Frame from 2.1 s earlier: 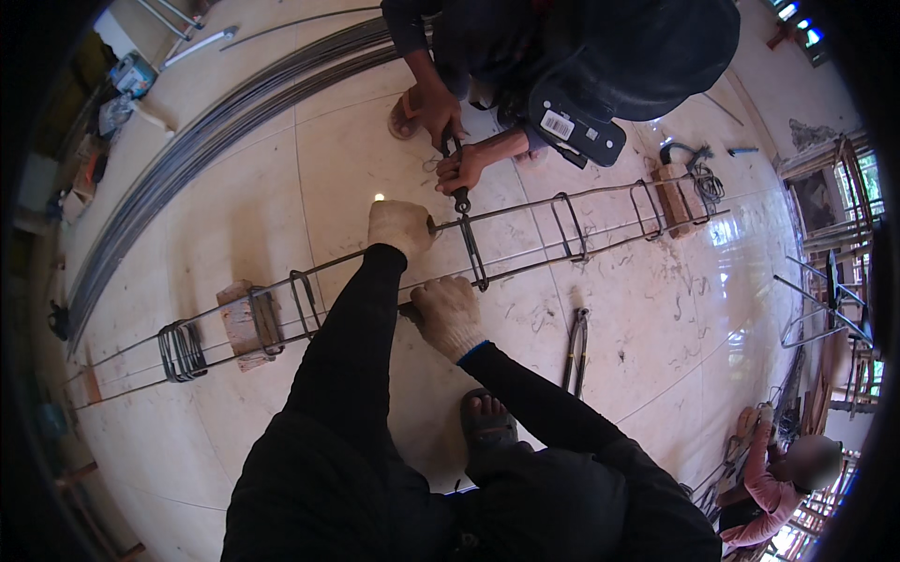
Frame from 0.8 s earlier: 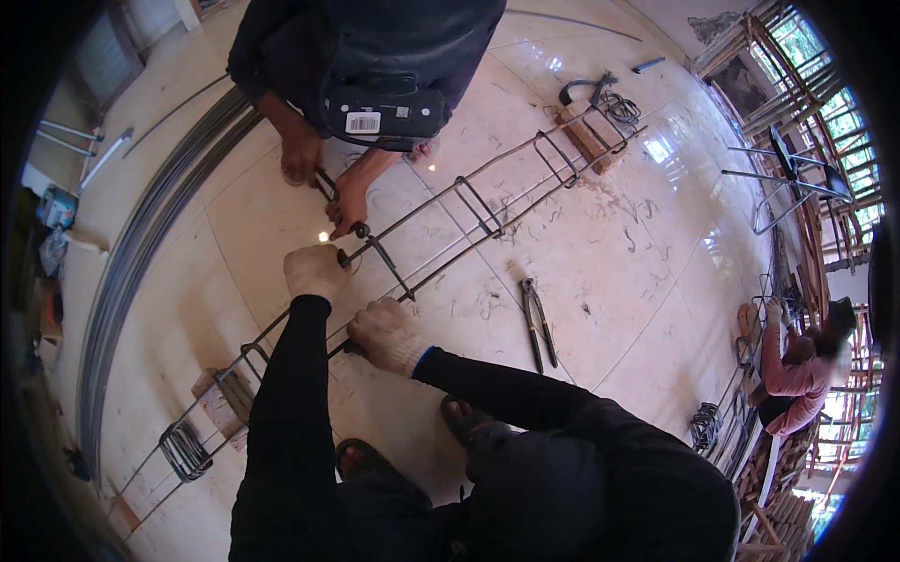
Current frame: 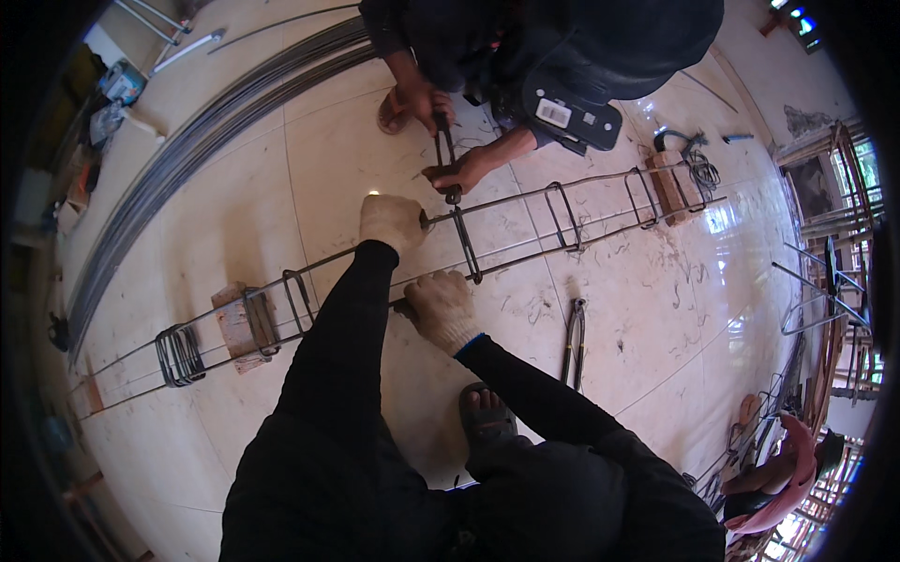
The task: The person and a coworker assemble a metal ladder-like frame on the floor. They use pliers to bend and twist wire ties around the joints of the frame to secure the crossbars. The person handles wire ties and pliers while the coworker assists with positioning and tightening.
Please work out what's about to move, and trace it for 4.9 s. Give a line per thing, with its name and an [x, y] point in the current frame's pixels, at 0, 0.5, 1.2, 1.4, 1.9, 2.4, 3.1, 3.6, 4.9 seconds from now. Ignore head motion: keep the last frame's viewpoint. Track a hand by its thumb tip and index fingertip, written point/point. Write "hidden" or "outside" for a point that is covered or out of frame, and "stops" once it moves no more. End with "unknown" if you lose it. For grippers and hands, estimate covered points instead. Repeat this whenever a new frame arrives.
rectangular steel stirrup: [298, 301] [298, 301] [298, 301] [298, 301] [323, 295] [362, 284] [364, 283] stops
left hand: [418, 224]/[408, 222] [421, 216]/[408, 221] [404, 249]/[394, 221] [316, 315]/[289, 293] [335, 309]/[333, 311] [365, 288]/[362, 297] [376, 289]/[376, 299] [382, 289]/[386, 298] [385, 293]/[385, 290]
right hand: [403, 307]/[415, 300] [404, 306]/[418, 300] [417, 393]/[413, 384] [402, 411]/[399, 407] [369, 398]/[368, 393] [415, 366]/[416, 347] [399, 314]/[442, 252] [404, 318]/[448, 250] [510, 275]/[516, 261]

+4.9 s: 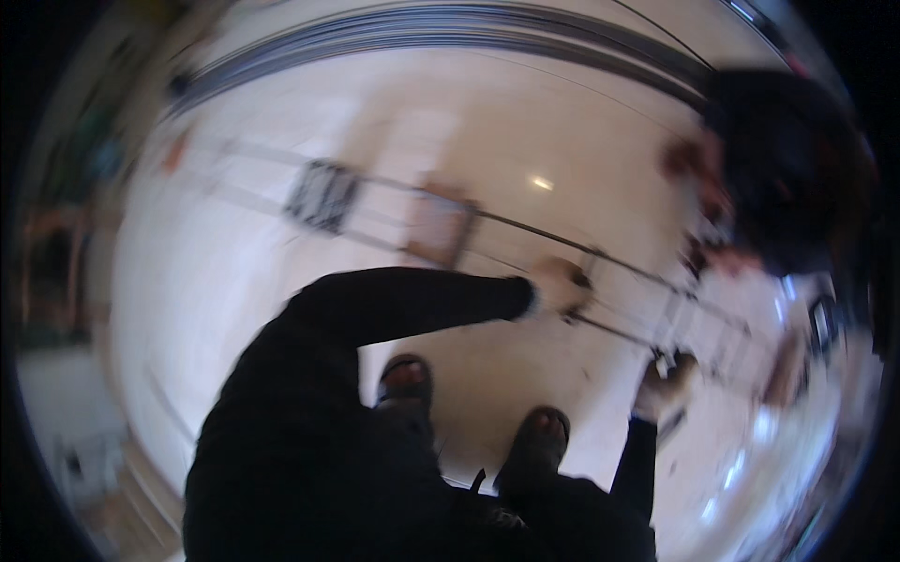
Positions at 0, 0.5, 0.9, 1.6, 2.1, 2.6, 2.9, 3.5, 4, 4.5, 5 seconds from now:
looped bundle of tie wire: [805, 347] [805, 347] [805, 347] [805, 347] [805, 347] [805, 347] [805, 347] [805, 347] [805, 347] [805, 347] [789, 398]
left hand: [586, 300]/[577, 294] [581, 273]/[571, 254] [360, 428]/[334, 438] [320, 386]/[311, 377] [548, 201]/[559, 179] [545, 209]/[533, 209] [542, 206]/[531, 204] [664, 439]/[679, 439] [681, 407]/[689, 395] stops
right hand: [663, 359]/[675, 352] [655, 337]/[669, 331] [645, 294]/[656, 283] [517, 406]/[522, 396] [555, 488]/[576, 488] [602, 452]/[617, 452] [609, 452]/[619, 450] [639, 456]/[645, 455] [796, 362]/[794, 358] [788, 319]/[787, 324] [825, 323]/[820, 321]

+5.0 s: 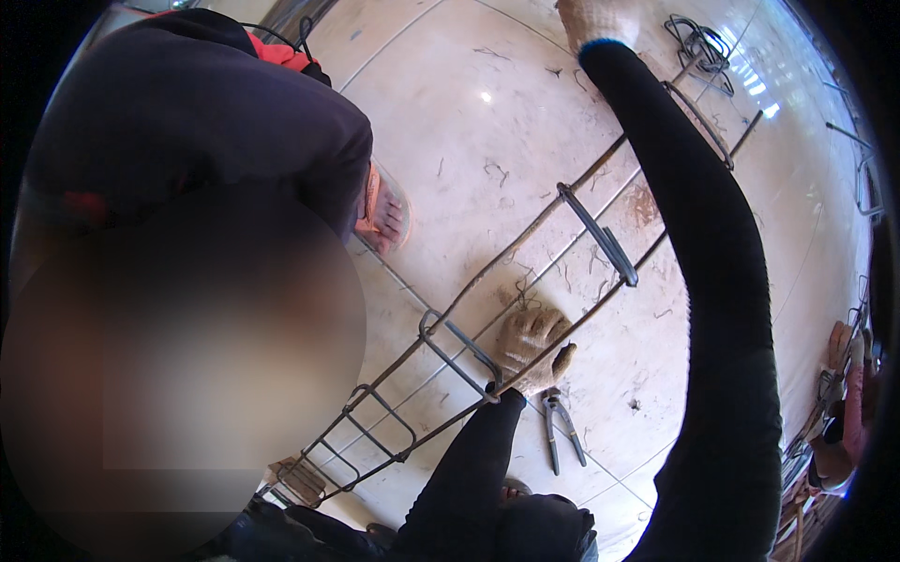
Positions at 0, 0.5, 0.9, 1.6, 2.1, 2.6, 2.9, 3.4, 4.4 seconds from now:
looped bundle of tie wire: [704, 175] [709, 397] [633, 397] [585, 416] [589, 411] [581, 426] stops
left hand: [567, 349]/[563, 327] [567, 335]/[567, 316] [485, 428]/[480, 419] [518, 474]/[517, 447] [534, 445]/[536, 432] [540, 459]/[543, 448] [537, 457]/[547, 453] [547, 459]/[553, 447] [554, 461]/[558, 452]
right hand: outside [614, 479]/[640, 470] [575, 455]/[593, 437] [567, 453]/[573, 438] [549, 455]/[560, 444] [567, 466]/[573, 459] [552, 463]/[564, 456] [553, 467]/[564, 460] [572, 470]/[581, 462]

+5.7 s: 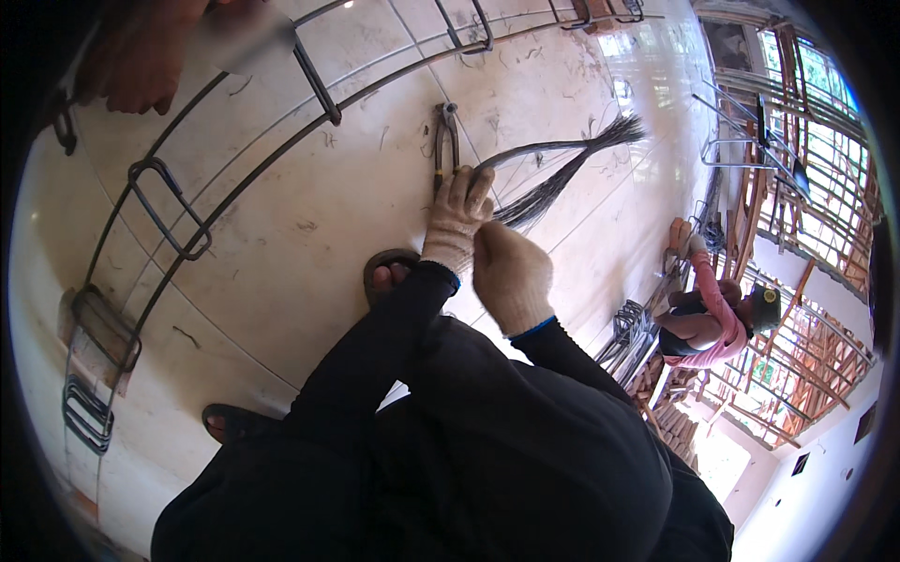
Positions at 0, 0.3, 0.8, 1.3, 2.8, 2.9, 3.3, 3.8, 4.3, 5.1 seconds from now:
looped bundle of tie wire: [541, 176] [557, 158] [535, 161] [528, 168] [530, 177] [530, 177] [471, 176] [499, 178] [580, 183] [556, 137]
thin tie wire strands: [495, 222] [472, 236] [490, 234] [499, 236] [466, 242] [463, 242] [482, 275] [524, 259] [392, 297] [179, 405]
left hand: [481, 204]/[484, 188] [487, 219]/[480, 207] [486, 200]/[486, 167] [493, 198]/[489, 185] [473, 204]/[484, 222] [459, 207]/[483, 227] [472, 257]/[475, 278] [538, 289]/[516, 289] [371, 328]/[365, 355] [170, 415]/[197, 419]
right hand: [476, 240]/[483, 245] [448, 272]/[455, 274] [479, 258]/[486, 263] [478, 252]/[484, 255] [466, 273]/[466, 264] [459, 281]/[455, 269] [532, 131]/[532, 151] [551, 174]/[555, 168] [620, 184]/[629, 186] [333, 255]/[286, 241]

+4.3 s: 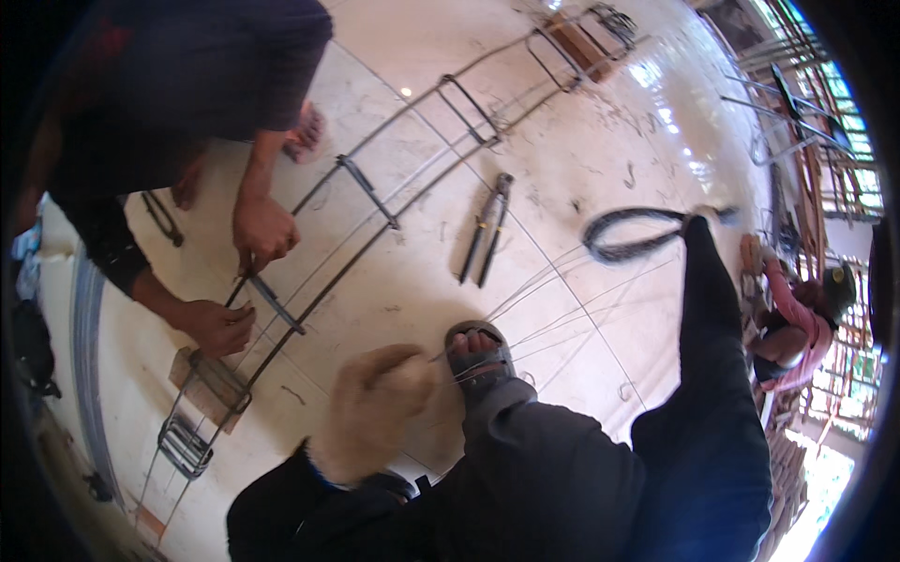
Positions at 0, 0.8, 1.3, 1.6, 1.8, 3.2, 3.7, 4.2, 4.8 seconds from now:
looped bundle of tie wire: [644, 233] [592, 200] stops
thin tie wire strands: [443, 357] [280, 445] [336, 415] [376, 403] [386, 393] [290, 361] [289, 367] [290, 372] [279, 381]
left hand: [426, 377]/[427, 400] [271, 451]/[295, 458] [326, 411]/[347, 425] [363, 398]/[381, 416] [375, 394]/[392, 413] [290, 385]/[309, 376] [296, 386]/[316, 381] [299, 391]/[318, 385] [280, 378]/[313, 387]
right hand: [679, 223]/[688, 222] [395, 328]/[364, 321] [358, 339]/[361, 323] [450, 249]/[429, 240] [454, 243]/[438, 244] [289, 363]/[294, 342] [266, 334]/[271, 313] [272, 335]/[270, 303] [259, 362]/[249, 325]

